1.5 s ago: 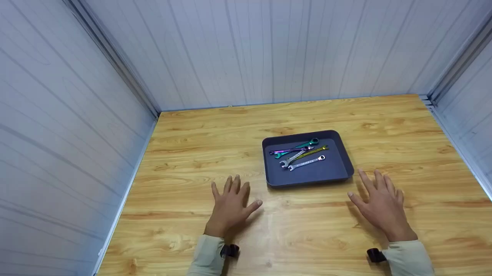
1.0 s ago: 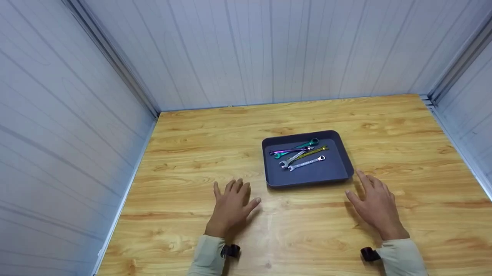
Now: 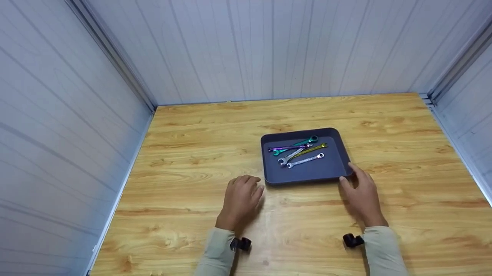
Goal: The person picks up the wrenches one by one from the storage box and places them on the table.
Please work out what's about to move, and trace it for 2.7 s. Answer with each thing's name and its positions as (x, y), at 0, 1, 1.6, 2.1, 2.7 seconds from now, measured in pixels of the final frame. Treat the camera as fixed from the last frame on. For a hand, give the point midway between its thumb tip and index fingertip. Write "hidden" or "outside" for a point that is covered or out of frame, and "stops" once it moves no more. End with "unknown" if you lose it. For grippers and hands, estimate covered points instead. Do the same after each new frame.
left hand: (258, 182) (269, 176) (269, 166) (279, 162) (293, 163)

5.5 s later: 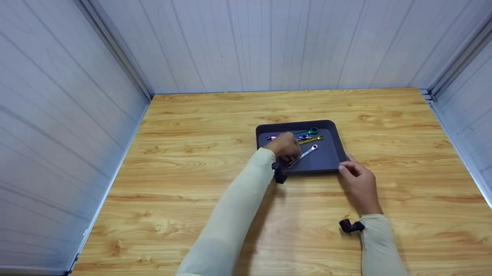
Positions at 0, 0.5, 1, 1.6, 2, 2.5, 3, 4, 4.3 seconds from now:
small silver wrench: (303, 156) (303, 156) (303, 154) (304, 155) (303, 155) (302, 152) (300, 148) (298, 150) (294, 150)

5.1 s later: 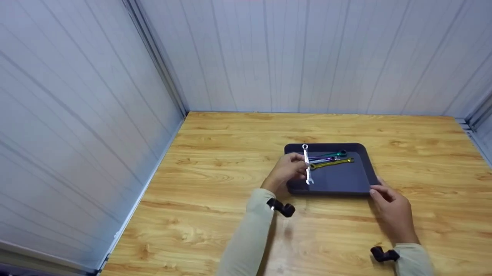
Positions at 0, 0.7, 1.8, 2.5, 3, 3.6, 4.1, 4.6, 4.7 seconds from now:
small silver wrench: (307, 164) (277, 162) (271, 167) stops
left hand: (305, 161) (275, 159) (270, 167) (269, 171) stops

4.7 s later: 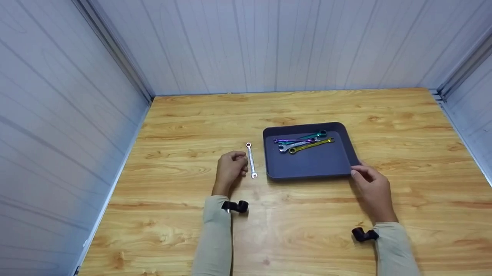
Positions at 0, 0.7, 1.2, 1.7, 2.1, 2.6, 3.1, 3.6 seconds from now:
left hand: (245, 156) (245, 153) (245, 154) (247, 152) (254, 147) (271, 139) (287, 137) (288, 132)

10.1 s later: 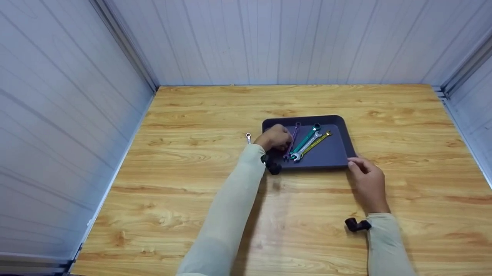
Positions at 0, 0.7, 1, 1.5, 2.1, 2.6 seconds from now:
purple wrench: (292, 141) (295, 135) (293, 134) (291, 135) (289, 134) (285, 134)
left hand: (288, 140) (292, 135) (290, 134) (288, 134) (287, 131) (283, 129)

